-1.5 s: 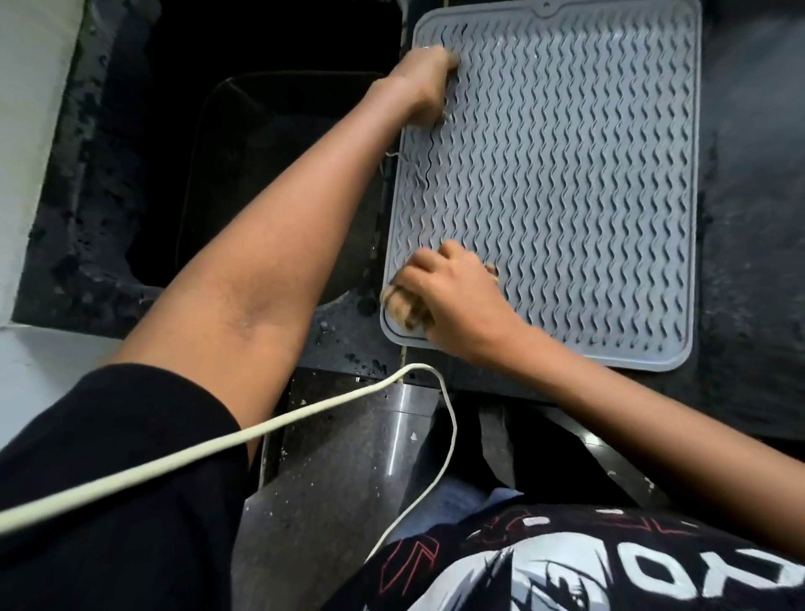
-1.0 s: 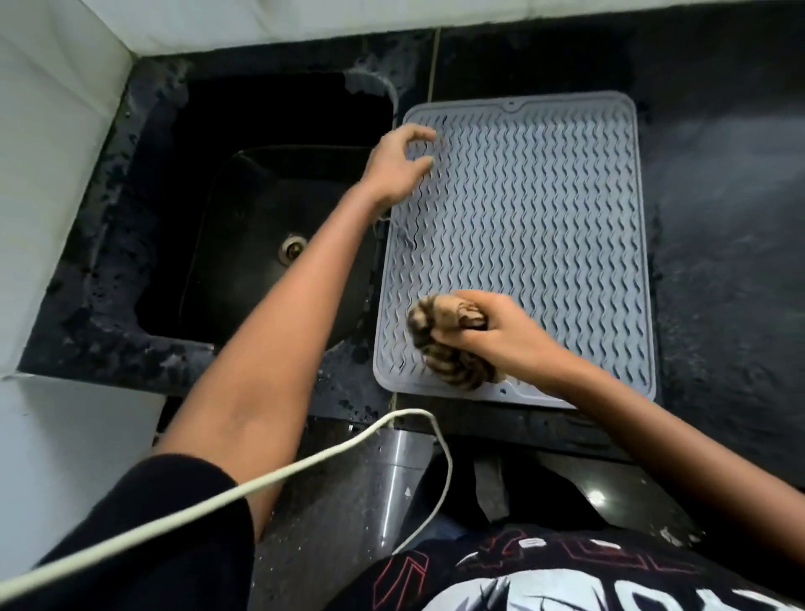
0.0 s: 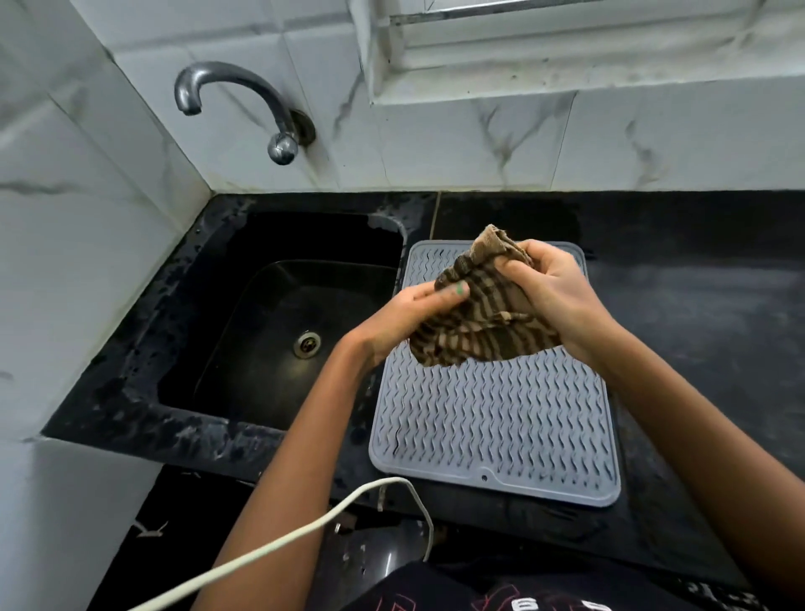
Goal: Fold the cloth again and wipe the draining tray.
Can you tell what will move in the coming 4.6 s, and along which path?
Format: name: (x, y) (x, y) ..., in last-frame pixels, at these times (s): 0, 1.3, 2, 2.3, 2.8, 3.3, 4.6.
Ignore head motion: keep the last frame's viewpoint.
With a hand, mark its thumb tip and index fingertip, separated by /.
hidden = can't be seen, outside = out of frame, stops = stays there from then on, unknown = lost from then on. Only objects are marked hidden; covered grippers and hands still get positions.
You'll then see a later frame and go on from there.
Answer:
brown striped cloth: (484, 309) (487, 350) (493, 304) (487, 253) (435, 244) (466, 231) (521, 239)
left hand: (465, 289)/(474, 299) (489, 291)/(499, 303) (489, 268)/(487, 276) (456, 278)/(452, 265) (452, 267)/(430, 244) (450, 269)/(428, 246) (504, 276)/(489, 245)
right hand: (497, 259)/(489, 261) (484, 337)/(473, 295) (469, 325)/(481, 264) (471, 256)/(477, 224) (433, 244)/(410, 239) (466, 229)/(453, 226) (534, 235)/(518, 239)

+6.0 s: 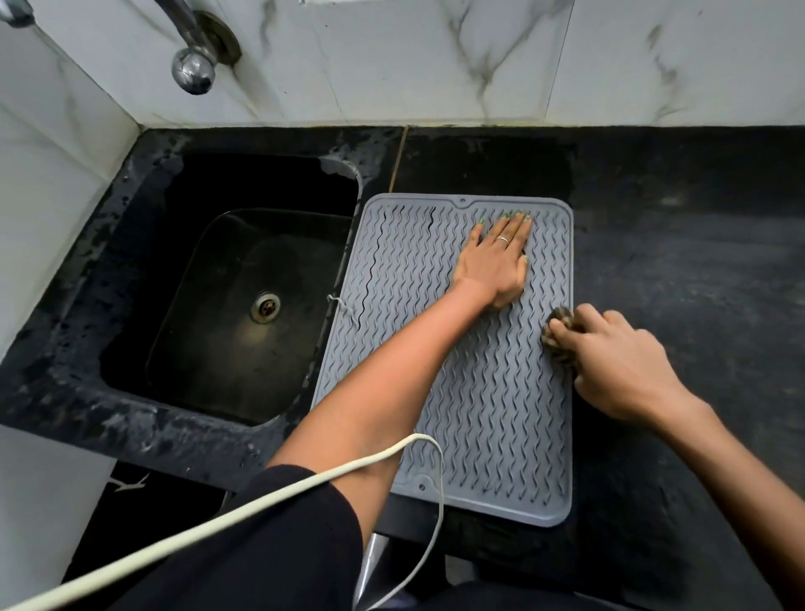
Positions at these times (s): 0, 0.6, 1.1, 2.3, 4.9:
brown striped cloth: (562, 335) (552, 316) (544, 512) (460, 452) hidden
left hand: (521, 255)/(522, 215) (523, 301)/(527, 260) (523, 308)/(523, 268) (431, 359)/(444, 286) unknown
right hand: (572, 368)/(551, 321) (569, 351)/(546, 304) (579, 567)/(516, 488) (424, 492)/(418, 484) unknown

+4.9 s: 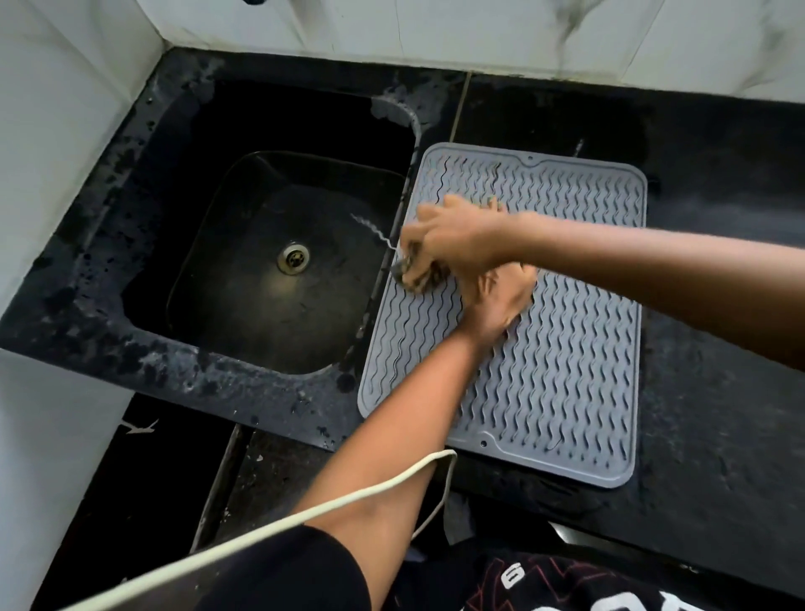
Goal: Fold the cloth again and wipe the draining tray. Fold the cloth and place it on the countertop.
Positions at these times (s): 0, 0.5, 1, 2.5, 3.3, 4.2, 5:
brown striped cloth: hidden (452, 141) (478, 153) outside (684, 75) (735, 516) (716, 521)

